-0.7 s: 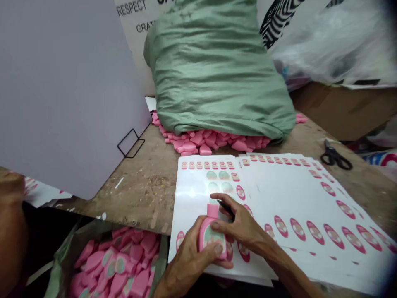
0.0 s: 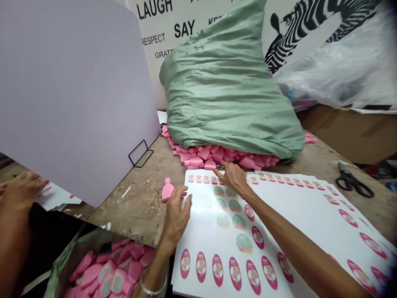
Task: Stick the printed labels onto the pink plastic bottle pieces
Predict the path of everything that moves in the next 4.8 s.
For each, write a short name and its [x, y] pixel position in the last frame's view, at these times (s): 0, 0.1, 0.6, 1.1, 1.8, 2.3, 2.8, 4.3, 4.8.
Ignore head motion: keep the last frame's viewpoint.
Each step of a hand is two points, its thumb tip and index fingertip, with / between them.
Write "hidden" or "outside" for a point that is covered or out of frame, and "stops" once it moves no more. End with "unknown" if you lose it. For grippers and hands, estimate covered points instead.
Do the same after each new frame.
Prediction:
pink plastic bottle piece: hidden hidden [213, 187] [231, 243] [236, 249] [236, 248] hidden [160, 219] [152, 215]
small black blade tool: [220, 168] [218, 167] [224, 189] [266, 244] [261, 244] [265, 246] [274, 256] [209, 175] [203, 167]
pale green printed label: [244, 243] [244, 243] [244, 243] [244, 243] [248, 248] [248, 247] [245, 251] hidden [150, 214]
left hand: [189, 197]/[190, 189] [203, 197]/[205, 191] [210, 196]/[212, 194] [240, 242]/[238, 240] [247, 247]/[242, 242] [248, 247]/[243, 242] unknown
right hand: [216, 169]/[223, 168] [211, 169]/[221, 167] [213, 194]/[218, 183] [262, 241]/[262, 241] [254, 242]/[259, 244] [254, 243]/[259, 244] [257, 248]/[255, 239] [206, 180]/[206, 174] [196, 167]/[198, 171]

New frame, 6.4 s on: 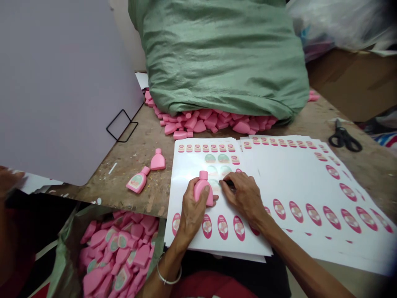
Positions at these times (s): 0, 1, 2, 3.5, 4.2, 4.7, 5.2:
pink plastic bottle piece: [203, 190] [201, 188] [203, 191] [146, 181] stops
pink plastic bottle piece: hidden hidden hidden [217, 206] [224, 188] [224, 188] [219, 187]
small black blade tool: [228, 184] [237, 182] [228, 191] [237, 219] [247, 180] [245, 184] [264, 181]
pale green printed label: [215, 185] [218, 182] [204, 192] [145, 183] stops
pale green printed label: [231, 185] [231, 185] [231, 185] [231, 185] [231, 185] [231, 184] [238, 176]
left hand: [209, 185]/[204, 179] [204, 183]/[203, 179] [196, 186]/[201, 177] [210, 189]/[227, 195] [233, 184]/[227, 179] [231, 183]/[226, 179] [215, 178]/[220, 177]
right hand: [224, 181]/[225, 184] [224, 180]/[230, 182] [212, 189]/[209, 187] [234, 213]/[223, 202] [242, 179]/[242, 181] [240, 183]/[243, 185] [248, 178]/[251, 180]

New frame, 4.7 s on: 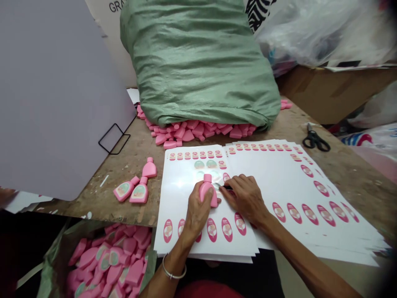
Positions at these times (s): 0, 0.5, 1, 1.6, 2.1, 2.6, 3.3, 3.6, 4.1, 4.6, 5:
pink plastic bottle piece: [208, 192] [203, 191] [201, 191] [202, 192] [201, 199] [145, 187] [148, 186] stops
pink plastic bottle piece: hidden hidden hidden hidden hidden hidden [185, 192] [189, 185] stops
small black blade tool: [227, 187] [240, 182] [224, 192] [222, 193] [213, 186] [212, 179] [212, 171] [211, 172] [209, 176] [215, 183] [211, 187]
pale green printed label: [218, 188] [221, 181] [200, 194] [200, 195] [198, 203] hidden hidden hidden hidden hidden hidden
pale green printed label: [199, 176] [199, 176] [199, 176] [199, 176] [199, 176] [199, 176] [199, 176] [199, 176] [200, 175] [195, 182] [190, 187]
left hand: [212, 186]/[210, 183] [198, 183]/[204, 182] [186, 183]/[204, 179] [193, 185]/[204, 179] [209, 207]/[209, 191] [146, 185]/[143, 180] [193, 185]/[194, 185] [193, 176]/[194, 179] [192, 176]/[194, 177] [178, 174]/[192, 174] [176, 175]/[195, 175]
right hand: [222, 186]/[226, 188] [227, 181]/[230, 182] [211, 190]/[209, 187] [210, 192]/[208, 187] [200, 193]/[202, 176] unknown

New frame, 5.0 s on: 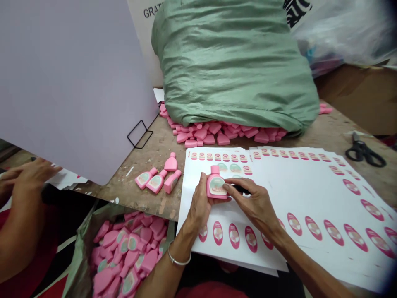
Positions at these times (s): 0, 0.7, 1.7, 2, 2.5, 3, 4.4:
pink plastic bottle piece: [156, 182] [156, 182] [156, 182] [147, 174] [138, 172] stops
pink plastic bottle piece: [216, 184] [218, 183] [183, 186] [163, 171] [160, 172] stops
small black blade tool: [240, 189] [240, 187] [265, 143] [266, 153] [270, 178] [254, 176] [258, 183]
pale green printed label: [155, 182] [155, 182] [155, 182] [146, 174] [137, 171] stops
pale green printed label: [218, 186] [218, 185] [185, 188] [162, 171] [159, 171] stops
left hand: [204, 172]/[223, 175] [225, 185]/[224, 176] [188, 176]/[189, 179] [179, 169]/[165, 161] [239, 175]/[234, 173] [240, 177]/[234, 177] [218, 170]/[236, 174]
right hand: [225, 186]/[224, 182] [228, 185]/[227, 181] [254, 143]/[263, 143] [258, 136]/[269, 138] [253, 179]/[253, 173] [248, 176]/[249, 178] [241, 179]/[236, 180]

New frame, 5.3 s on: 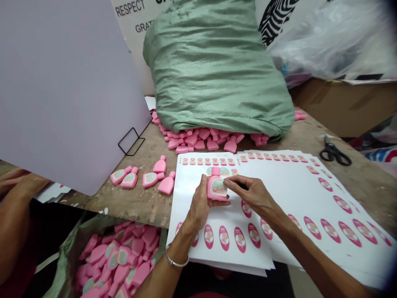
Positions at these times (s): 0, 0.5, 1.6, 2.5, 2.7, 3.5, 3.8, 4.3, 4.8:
pink plastic bottle piece: [217, 185] [216, 185] [209, 199] [153, 197] stops
pink plastic bottle piece: hidden hidden hidden [178, 149] [181, 148] [221, 158] [201, 234] [203, 176] [204, 173]
small black blade tool: [241, 185] [240, 185] [220, 180] [183, 146] [187, 144] [240, 160] [218, 225] [228, 166] [223, 171]
pale green printed label: [219, 187] [218, 187] [209, 200] [153, 196] stops
left hand: [204, 174]/[222, 178] [204, 174]/[222, 179] [217, 208]/[215, 191] [149, 193]/[148, 189] [133, 192]/[136, 187] [113, 185]/[127, 173] [200, 214]/[210, 223] [211, 171]/[210, 173] [211, 167]/[209, 171]
right hand: [225, 182]/[222, 184] [224, 181]/[222, 184] [204, 181]/[208, 177] [179, 152]/[187, 150] [180, 149]/[189, 148] [224, 162]/[228, 158] [217, 248]/[202, 218] [224, 165]/[226, 167] [220, 169]/[221, 172]

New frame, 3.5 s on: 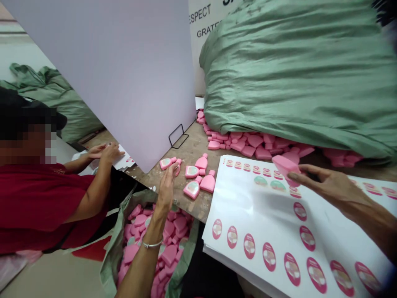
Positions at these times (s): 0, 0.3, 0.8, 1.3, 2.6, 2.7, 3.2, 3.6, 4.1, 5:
pink plastic bottle piece: [287, 168] [251, 240] [255, 184] [255, 182] [255, 182] [255, 182] [259, 181] [262, 185] [260, 182] [195, 166]
small black blade tool: [311, 175] [272, 239] [288, 180] [278, 184] [279, 182] [278, 182] [301, 190] [299, 195] [289, 188] [285, 184]
left hand: [171, 168]/[179, 161] [254, 219]/[262, 233] [268, 180]/[263, 182] [266, 175]/[260, 179] [264, 176]/[259, 180] [262, 175]/[258, 178] [248, 165]/[268, 177] [248, 169]/[272, 178] [274, 185]/[271, 179] [199, 163]/[190, 155]
right hand: [286, 173]/[291, 171] [268, 262]/[252, 224] [282, 178]/[283, 181] [274, 180]/[275, 184] [270, 180]/[276, 182] [269, 179]/[275, 182] [282, 182]/[275, 179] [278, 186]/[273, 184] [276, 184]/[276, 177] [287, 151]/[297, 158]

